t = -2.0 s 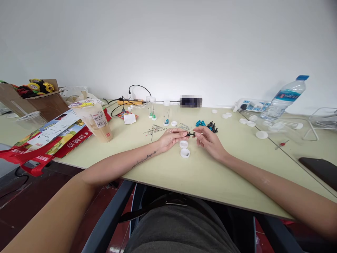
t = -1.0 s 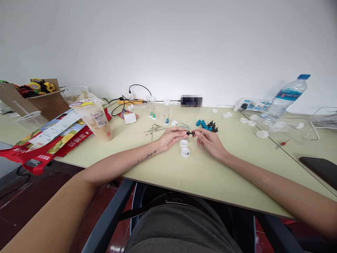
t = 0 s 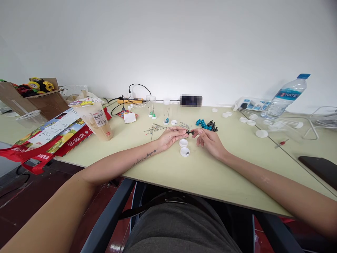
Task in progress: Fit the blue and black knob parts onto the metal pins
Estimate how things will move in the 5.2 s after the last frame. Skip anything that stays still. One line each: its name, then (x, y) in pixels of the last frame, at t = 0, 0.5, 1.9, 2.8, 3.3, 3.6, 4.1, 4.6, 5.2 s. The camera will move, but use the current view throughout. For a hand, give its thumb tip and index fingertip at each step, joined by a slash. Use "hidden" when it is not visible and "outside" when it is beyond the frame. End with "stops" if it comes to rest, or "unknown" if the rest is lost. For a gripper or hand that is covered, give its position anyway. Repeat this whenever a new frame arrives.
right hand: (200, 130)/(192, 135) (200, 130)/(192, 132) (199, 130)/(192, 134) (196, 133)/(192, 133) (193, 137)/(193, 136) (195, 135)/(195, 142) (193, 136)/(195, 139) (193, 137)/(195, 138) (195, 134)/(196, 143)

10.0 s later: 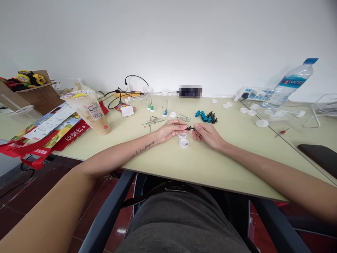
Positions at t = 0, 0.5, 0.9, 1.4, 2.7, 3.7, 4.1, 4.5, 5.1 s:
right hand: (195, 124)/(195, 136) (192, 129)/(193, 125) (194, 125)/(194, 134) (192, 128)/(194, 132) (193, 127)/(195, 133) stops

